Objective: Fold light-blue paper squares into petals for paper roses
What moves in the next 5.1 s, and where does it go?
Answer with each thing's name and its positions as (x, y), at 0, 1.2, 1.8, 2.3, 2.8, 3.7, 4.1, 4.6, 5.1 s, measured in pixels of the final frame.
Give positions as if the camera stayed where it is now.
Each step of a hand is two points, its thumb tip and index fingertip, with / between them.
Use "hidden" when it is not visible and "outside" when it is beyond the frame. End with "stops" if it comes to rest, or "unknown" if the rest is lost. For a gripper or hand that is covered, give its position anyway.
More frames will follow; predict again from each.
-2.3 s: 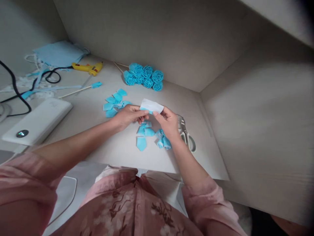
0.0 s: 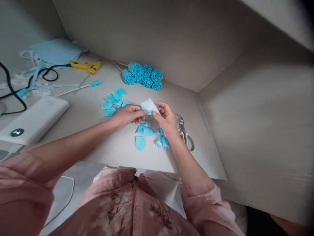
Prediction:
light-blue and white paper square: (150, 107) (152, 112) (149, 116) (149, 113) (151, 113) (151, 112) (153, 111) (148, 110) (147, 107)
left hand: (150, 112)/(144, 119) (150, 114)/(146, 120) (150, 114)/(147, 119) (149, 110)/(146, 114) (148, 111)/(147, 114) (147, 109)/(143, 118) (149, 107)/(146, 116) (149, 109)/(143, 116) (147, 106)/(143, 113)
right hand: (152, 112)/(154, 105) (150, 112)/(151, 104) (154, 115)/(150, 114) (158, 108)/(152, 105) (147, 116)/(149, 116) (150, 112)/(153, 119) (153, 111)/(154, 115) (156, 109)/(154, 109) (148, 119)/(146, 108)

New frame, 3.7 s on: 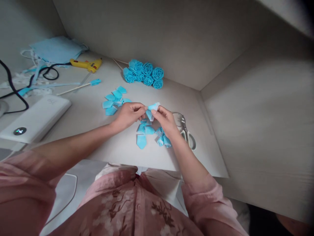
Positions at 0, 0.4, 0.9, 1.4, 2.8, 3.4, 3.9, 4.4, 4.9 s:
left hand: (149, 107)/(145, 116) (150, 105)/(147, 114) (151, 107)/(144, 114) (148, 104)/(144, 112) (151, 110)/(145, 118) (150, 105)/(146, 117) (146, 98)/(145, 112) (148, 105)/(143, 107) (150, 109)/(144, 112)
right hand: (151, 110)/(154, 117) (154, 109)/(155, 114) (157, 107)/(156, 107) (150, 117)/(148, 107) (151, 111)/(154, 102) (152, 110)/(155, 101) (152, 110)/(155, 101) (152, 109)/(155, 99) (151, 110)/(155, 97)

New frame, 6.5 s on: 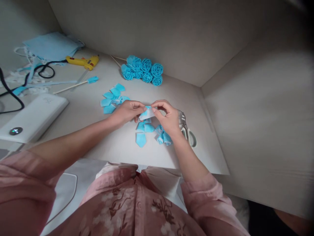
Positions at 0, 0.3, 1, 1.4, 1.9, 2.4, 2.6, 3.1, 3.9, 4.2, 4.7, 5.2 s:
light-blue and white paper square: (147, 113) (148, 110) (145, 111) (145, 111) (144, 111) (147, 110) (149, 110) (151, 109) (149, 105) (149, 106) (147, 103) (147, 102)
left hand: (148, 109)/(146, 112) (147, 107)/(145, 110) (147, 107)/(144, 110) (148, 107)/(146, 109) (148, 105)/(144, 108) (148, 105)/(145, 109) (148, 106)/(145, 109) (150, 109)/(146, 112) (149, 109)/(144, 111) (150, 109)/(144, 112) (146, 103)/(140, 108) (149, 105)/(141, 109)
right hand: (153, 109)/(151, 109) (154, 107)/(154, 98) (152, 110)/(149, 110) (152, 111)/(148, 110) (152, 110)/(148, 106) (145, 111)/(147, 116) (147, 110)/(151, 115) (150, 110)/(155, 116) (148, 110)/(152, 115) (148, 111)/(153, 116) (155, 110)/(151, 100) (149, 110)/(149, 111)

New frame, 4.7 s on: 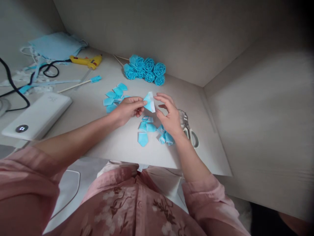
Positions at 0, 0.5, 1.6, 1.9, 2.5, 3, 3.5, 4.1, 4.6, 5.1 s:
light-blue and white paper square: (149, 102) (150, 102) (151, 104) (151, 102) (151, 103) (153, 105) (151, 105) (152, 107) (152, 106) (152, 109)
left hand: (149, 103)/(142, 107) (151, 105)/(143, 108) (152, 106)/(144, 111) (153, 105)/(145, 109) (152, 107)/(146, 110) (152, 108)/(147, 112) (150, 106)/(146, 110) (152, 111)/(148, 112) (153, 110)/(148, 112) (152, 113)/(148, 114)
right hand: (157, 110)/(154, 99) (151, 109)/(151, 110) (150, 111)/(148, 113) (152, 108)/(153, 109) (151, 109)/(154, 106) (151, 109)/(153, 96) (152, 110)/(151, 97) (151, 110)/(151, 97) (151, 109)/(152, 95) (151, 108)/(152, 107)

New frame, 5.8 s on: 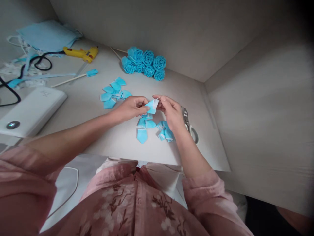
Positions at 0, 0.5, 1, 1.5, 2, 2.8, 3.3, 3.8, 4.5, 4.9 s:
left hand: (152, 110)/(146, 111) (152, 111)/(147, 112) (150, 110)/(146, 111) (150, 107)/(147, 109) (151, 111)/(147, 112) (150, 107)/(147, 108) stops
right hand: (160, 97)/(153, 98) (156, 100)/(155, 93) (153, 103)/(155, 88) (156, 105)/(153, 91) (151, 104)/(156, 85) (157, 105)/(150, 92) (157, 104)/(148, 93) (163, 100)/(169, 80) (156, 99)/(151, 97) (154, 102)/(151, 98)

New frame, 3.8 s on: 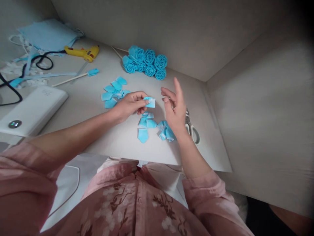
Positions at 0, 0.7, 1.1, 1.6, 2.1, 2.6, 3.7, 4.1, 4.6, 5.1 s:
light-blue and white paper square: (150, 102) (151, 105) (150, 104) (151, 104) (151, 104) (150, 104) (150, 101) (153, 112) (154, 110) (152, 112)
left hand: (151, 103)/(147, 103) (152, 106)/(148, 106) (150, 104)/(147, 105) (151, 104)/(147, 106) (150, 99)/(147, 107) (152, 103)/(147, 107) (149, 99)/(142, 105) (156, 111)/(147, 114) (151, 110)/(148, 113) (153, 107)/(148, 111)
right hand: (164, 99)/(171, 79) (157, 99)/(152, 97) (155, 102)/(152, 98) (155, 104)/(152, 97) (156, 105)/(153, 96) (155, 105)/(152, 96) (157, 102)/(155, 89) (154, 103)/(152, 93) (157, 99)/(156, 91) (153, 103)/(151, 96)

